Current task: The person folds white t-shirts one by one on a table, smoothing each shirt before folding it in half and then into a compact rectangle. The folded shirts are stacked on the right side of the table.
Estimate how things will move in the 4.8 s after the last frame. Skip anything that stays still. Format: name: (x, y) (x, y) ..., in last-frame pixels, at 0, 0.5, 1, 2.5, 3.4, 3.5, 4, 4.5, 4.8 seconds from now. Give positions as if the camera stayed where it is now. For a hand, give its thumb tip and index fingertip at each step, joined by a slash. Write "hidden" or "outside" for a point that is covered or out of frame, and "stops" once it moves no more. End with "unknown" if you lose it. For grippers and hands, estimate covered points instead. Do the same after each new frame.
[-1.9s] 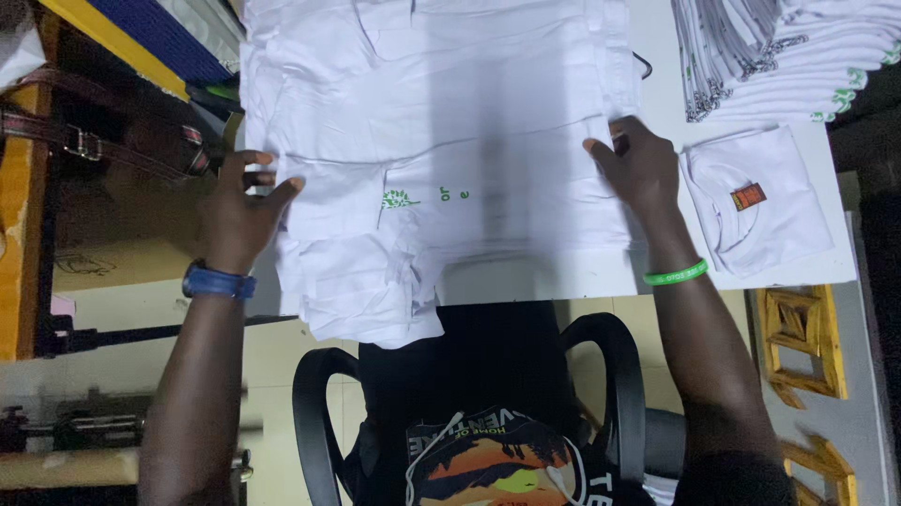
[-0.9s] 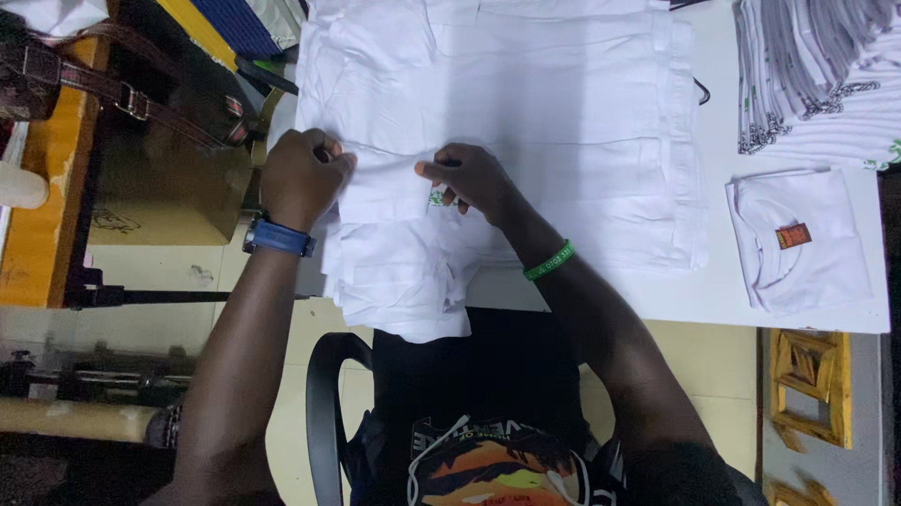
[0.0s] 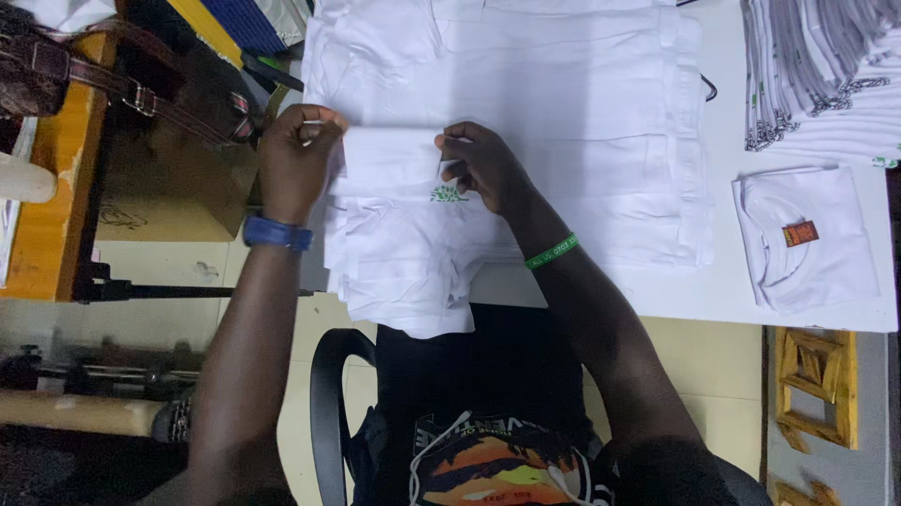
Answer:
left hand: (337, 121)/(333, 115) (350, 168)/(337, 157) (342, 185)/(332, 163) (346, 190)/(329, 199) (359, 155)/(358, 148) (352, 158)/(351, 145) (348, 160)/(338, 153) (356, 179)/(340, 155) (398, 222)/(400, 194)
right hand: (437, 142)/(439, 137) (479, 151)/(485, 134) (655, 176)/(678, 181) (649, 197)/(661, 197) (425, 178)/(421, 162) (425, 176)/(423, 166) (421, 166)/(425, 160) (517, 170)/(521, 148) (652, 208)/(659, 163)

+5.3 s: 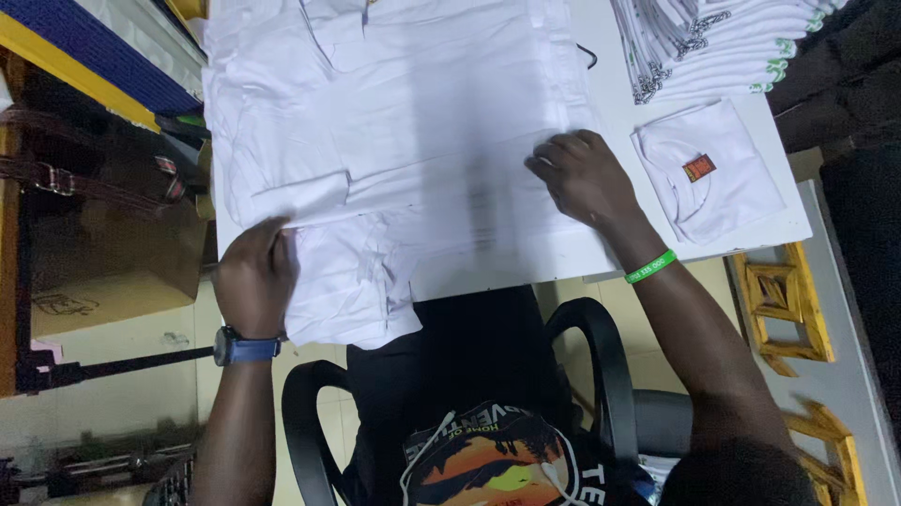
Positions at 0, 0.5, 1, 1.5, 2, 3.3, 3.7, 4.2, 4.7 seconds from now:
white t-shirt with green print: (420, 141) (420, 146) (423, 153) (421, 156) (417, 159) (424, 185) (430, 186) stops
left hand: (283, 226)/(291, 217) (278, 245)/(289, 233) (262, 195)/(253, 174) (271, 97)/(246, 96) (261, 92)/(251, 88) (272, 216)/(276, 191) (276, 168)/(259, 183) (272, 162)/(262, 169) (276, 165)/(262, 164)
right hand: (540, 174)/(532, 168) (560, 182)/(546, 174) (565, 126)/(544, 107) (514, 69)/(515, 48) (537, 91)/(536, 75) (445, 167)/(432, 146) (332, 200)/(323, 183) (319, 167)/(325, 170) (349, 181)/(357, 182)

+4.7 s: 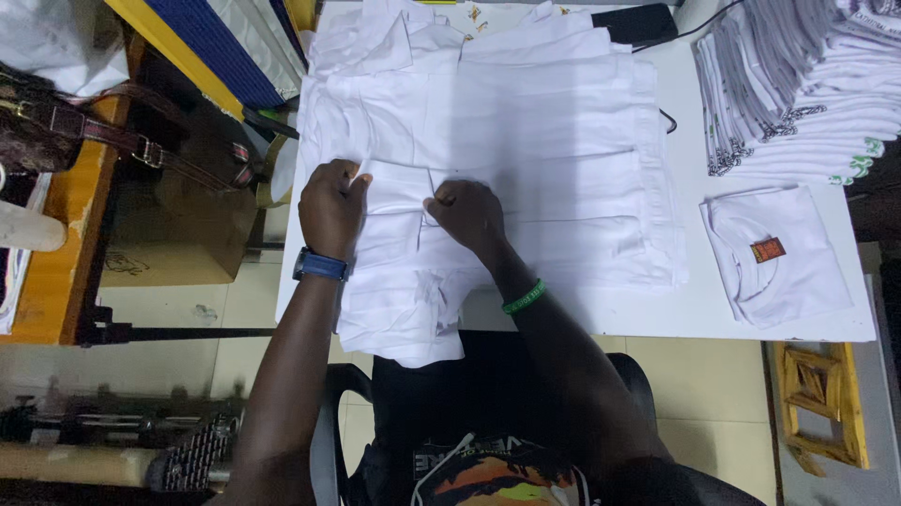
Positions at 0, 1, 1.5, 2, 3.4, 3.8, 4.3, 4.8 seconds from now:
white t-shirt with green print: (500, 218) (492, 213) (494, 209) (479, 211) (445, 223) (453, 221) (456, 220) (532, 212)
left hand: (365, 178)/(353, 174) (571, 274)/(573, 252) (637, 251)/(645, 248) (584, 226)/(604, 213) (453, 259)/(452, 246) (533, 269)/(537, 251) (545, 261)/(552, 248) (574, 240)/(593, 232)
right hand: (427, 203)/(433, 205) (637, 154)/(654, 136) (632, 164)/(635, 153) (592, 140)/(598, 114) (446, 175)/(446, 160) (497, 168)/(498, 148) (529, 174)/(531, 157) (594, 139)/(601, 116)

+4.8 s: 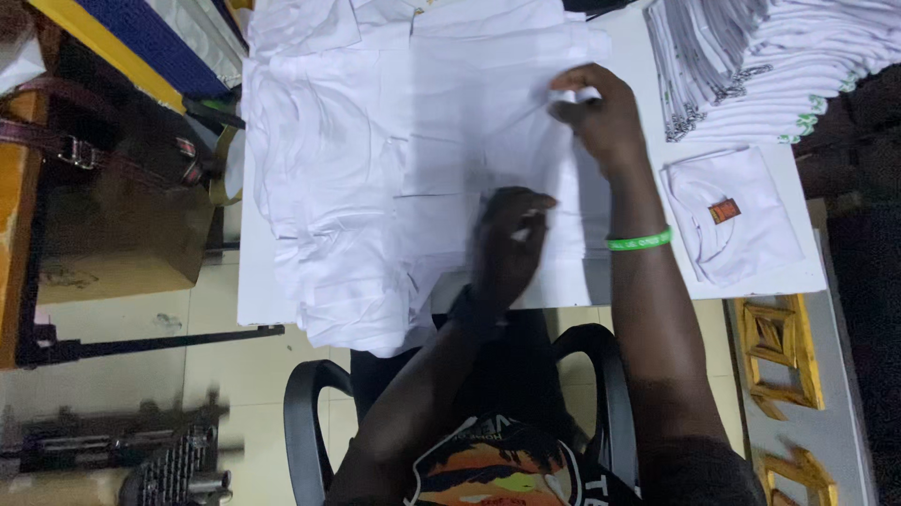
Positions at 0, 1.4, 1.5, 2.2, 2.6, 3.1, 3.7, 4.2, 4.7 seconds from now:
white t-shirt with green print: (493, 190) (451, 203) (458, 199) (498, 194) (488, 199) (487, 197) (759, 192) (744, 216) (744, 216)
left hand: (535, 214)/(553, 204) (417, 237)/(386, 230) (416, 225)/(371, 207) (461, 246)/(471, 223) (482, 178)/(462, 149) (457, 159)/(430, 152) (673, 181)/(671, 145) (520, 219)/(515, 199) (392, 252)/(389, 228)
right hand: (549, 111)/(554, 87) (398, 151)/(405, 128) (413, 140)/(418, 113) (577, 205)/(556, 192) (482, 191)/(497, 146) (515, 162)/(539, 169) (801, 196)/(819, 191) (773, 242)/(856, 250) (557, 226)/(554, 201)

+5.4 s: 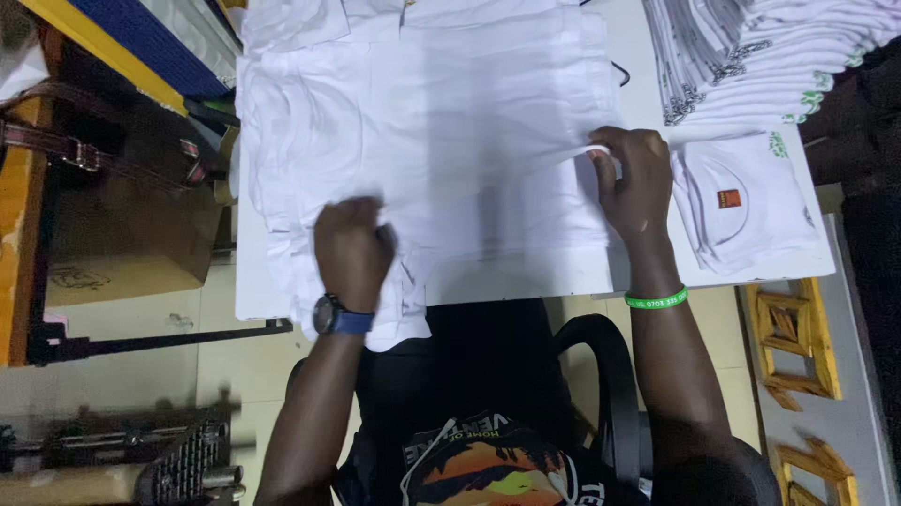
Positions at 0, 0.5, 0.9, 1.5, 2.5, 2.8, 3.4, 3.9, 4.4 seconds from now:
white t-shirt with green print: (443, 157) (443, 150) (454, 181) (450, 167) (460, 171) (461, 177) (461, 171) (460, 172) (458, 178)
left hand: (386, 225)/(378, 204) (293, 239)/(287, 217) (288, 307)/(309, 279) (267, 158)/(267, 151) (300, 234)/(298, 222) (300, 246)/(297, 235) (307, 170)/(285, 158) (304, 160)/(296, 133) (301, 245)/(317, 233)
right hand: (593, 150)/(594, 140) (610, 196)/(592, 188) (619, 242)/(604, 233) (596, 144)/(605, 130) (608, 215)/(613, 196) (607, 228)/(604, 211) (457, 185)/(453, 173) (366, 169)/(365, 159) (400, 226)/(392, 227)

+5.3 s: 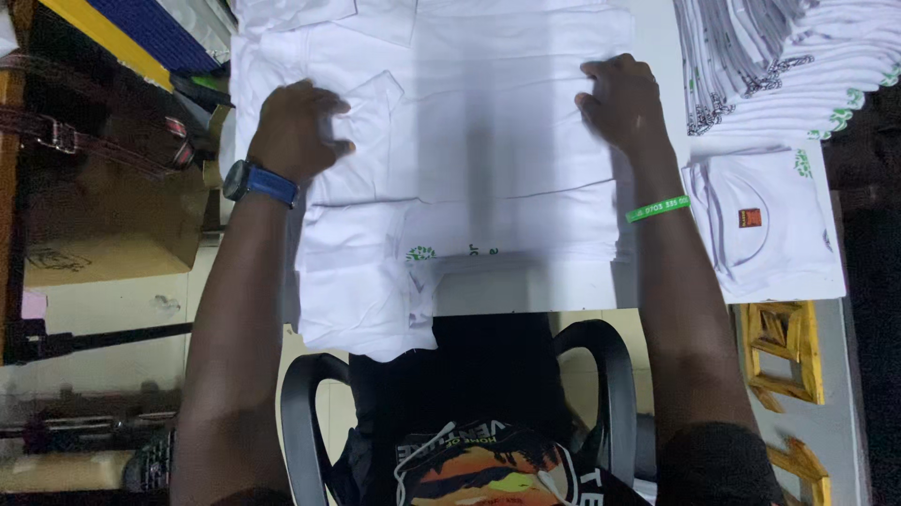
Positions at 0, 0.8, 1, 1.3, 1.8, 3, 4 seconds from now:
white t-shirt with green print: (472, 171) (469, 197) (467, 200) (465, 199) (469, 186) (471, 193) (459, 190)
left hand: (351, 150)/(347, 107) (299, 178)/(307, 173) (286, 180)/(305, 170) (308, 149)/(310, 131) (295, 133)/(286, 121) (309, 205)/(318, 194) (379, 190)/(367, 162)
right hand: (580, 97)/(583, 69) (618, 172)/(616, 162) (609, 179)/(604, 164) (601, 130)/(610, 106) (609, 127)/(619, 116) (373, 178)/(372, 169) (569, 126)/(580, 101)

